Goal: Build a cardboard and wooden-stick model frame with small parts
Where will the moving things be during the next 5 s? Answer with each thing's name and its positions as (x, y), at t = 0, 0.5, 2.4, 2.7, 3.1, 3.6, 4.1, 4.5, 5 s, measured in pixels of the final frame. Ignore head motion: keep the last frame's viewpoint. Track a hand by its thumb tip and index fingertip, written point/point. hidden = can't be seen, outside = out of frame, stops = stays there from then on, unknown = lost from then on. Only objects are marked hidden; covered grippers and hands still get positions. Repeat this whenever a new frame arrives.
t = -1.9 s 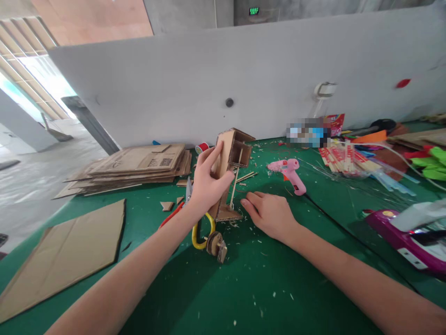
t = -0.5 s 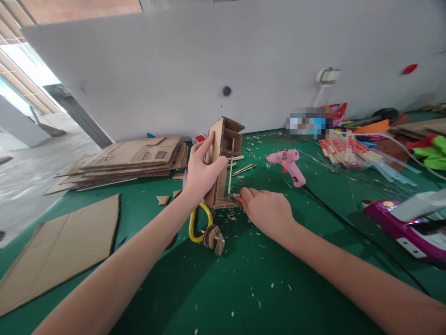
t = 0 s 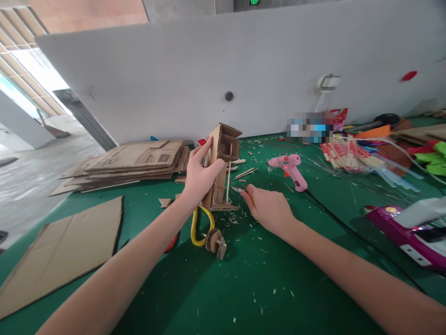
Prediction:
small metal craft knife: (238, 190) (232, 200) (230, 194) (231, 189) (230, 198) (232, 191) (236, 190) (238, 188) (234, 191)
right hand: (243, 193)/(250, 197) (237, 201)/(244, 204) (234, 198)/(241, 202) (238, 189)/(244, 195) (234, 200)/(241, 203) (238, 194)/(245, 199) stops

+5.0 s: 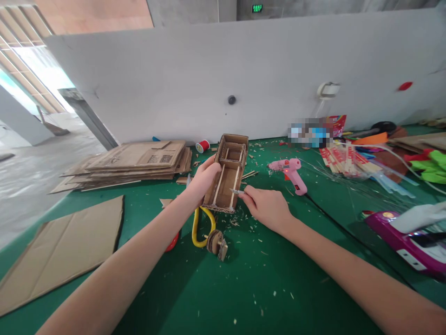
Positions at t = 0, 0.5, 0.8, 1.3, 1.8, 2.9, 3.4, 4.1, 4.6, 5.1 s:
cardboard model frame with wooden sticks: (228, 173) (229, 174) (230, 174) (230, 176) (232, 175) (236, 176) (238, 176) (237, 176) (236, 178) (240, 179)
small metal craft knife: (237, 193) (236, 195) (247, 178) (251, 181) (245, 185) (248, 188) (249, 189) (245, 197) (244, 202) (253, 184)
left hand: (223, 169)/(228, 159) (223, 169)/(229, 161) (226, 170)/(231, 158) (223, 170)/(230, 159) (228, 170)/(230, 155) (232, 170)/(236, 154) (233, 171)/(237, 153) (236, 162)/(234, 153) (235, 161)/(235, 154) (240, 162)/(237, 149)
right hand: (242, 194)/(250, 200) (241, 197)/(249, 202) (249, 185)/(255, 192) (254, 186)/(259, 196) (251, 185)/(257, 193) (256, 185)/(258, 197) (257, 185)/(258, 197) (249, 196)/(255, 204) (247, 202)/(252, 207) (258, 184)/(259, 196)

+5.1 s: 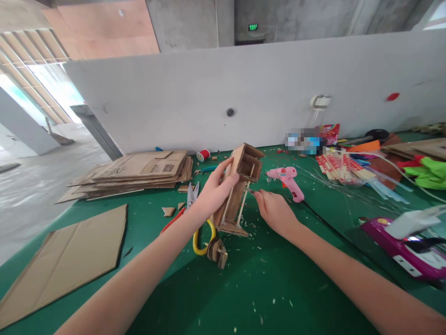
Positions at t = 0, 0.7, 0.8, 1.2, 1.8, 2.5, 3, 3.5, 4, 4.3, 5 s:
small metal craft knife: (251, 192) (242, 212) (243, 209) (248, 197) (242, 207) (243, 202) (241, 210) hidden hidden hidden (239, 201)
left hand: (237, 172)/(234, 159) (245, 181)/(235, 161) (245, 181)/(235, 161) (246, 183)/(237, 162) (243, 181)/(234, 162) (239, 178)/(231, 161) (248, 182)/(235, 161) (255, 187)/(242, 162) (253, 187)/(242, 161) (254, 188)/(242, 162) (239, 175)/(229, 157)
right hand: (255, 192)/(257, 204) (247, 206)/(254, 212) (249, 201)/(255, 207) (249, 200)/(254, 206) (246, 205)/(253, 210) (245, 206)/(253, 211) (245, 207)/(253, 213) (244, 210)/(251, 214) (242, 209)/(248, 214) (247, 203)/(248, 208) (243, 203)/(248, 209)

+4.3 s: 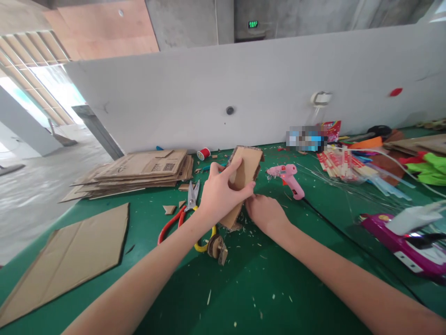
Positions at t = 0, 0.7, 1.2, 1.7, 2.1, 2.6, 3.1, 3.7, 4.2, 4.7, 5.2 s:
cardboard model frame with wooden sticks: (239, 186) (231, 181) (229, 182) (224, 176) (234, 172) (237, 175) (239, 176) (236, 176) (233, 176) (225, 177) (236, 173)
small metal craft knife: hidden (238, 199) (238, 195) (237, 191) (249, 181) (250, 182) (248, 193) (247, 200) (251, 184) (244, 188) (247, 183)
left hand: (253, 185)/(241, 160) (238, 173)/(228, 155) (230, 169)/(229, 158) (214, 170)/(224, 160) (224, 178)/(220, 162) (230, 181)/(228, 150) (229, 183)/(226, 153) (229, 184)/(226, 154) (229, 182)/(229, 161) (227, 180)/(229, 168) (236, 186)/(222, 150)
right hand: (246, 201)/(248, 205) (243, 200)/(248, 207) (244, 197)/(250, 208) (243, 196)/(242, 203) (253, 185)/(252, 194) (254, 185)/(257, 193) (255, 196)/(259, 203) (261, 209)/(257, 211) (256, 190)/(257, 203) (247, 192)/(250, 203) (251, 189)/(250, 200)

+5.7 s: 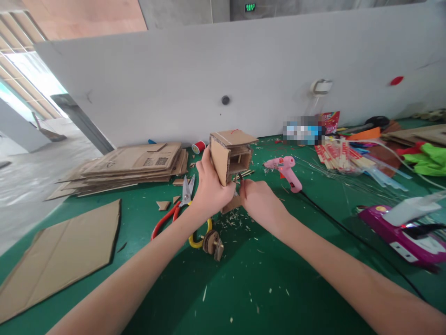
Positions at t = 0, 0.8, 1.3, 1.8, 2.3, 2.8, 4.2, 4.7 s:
cardboard model frame with wooden sticks: (231, 167) (231, 168) (232, 168) (232, 172) (237, 176) (233, 175) (227, 178) (242, 173)
small metal craft knife: (240, 178) (244, 184) (246, 189) (241, 183) hidden hidden hidden hidden
left hand: (230, 185)/(215, 144) (230, 185)/(215, 147) (237, 181)/(213, 146) (241, 194)/(217, 157) (235, 184)/(227, 163) (236, 186)/(224, 154) (227, 193)/(230, 162) (241, 197)/(230, 150)
right hand: (244, 187)/(242, 194) (242, 200)/(241, 205) (248, 192)/(253, 205) (245, 189)/(248, 193) (248, 193)/(247, 194) (254, 187)/(253, 189) (243, 198)/(241, 198) (245, 190)/(247, 194)

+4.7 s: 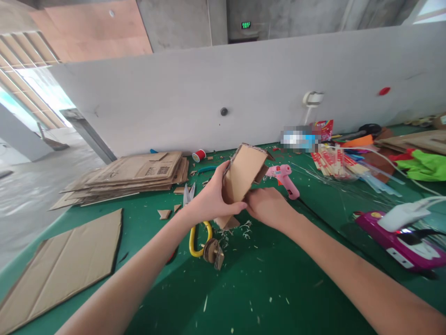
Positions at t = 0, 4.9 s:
cardboard model frame with wooden sticks: (240, 182) (224, 182)
left hand: (240, 206)/(228, 161) (214, 191)/(220, 179)
right hand: (244, 198)/(246, 202) (239, 206)/(249, 210)

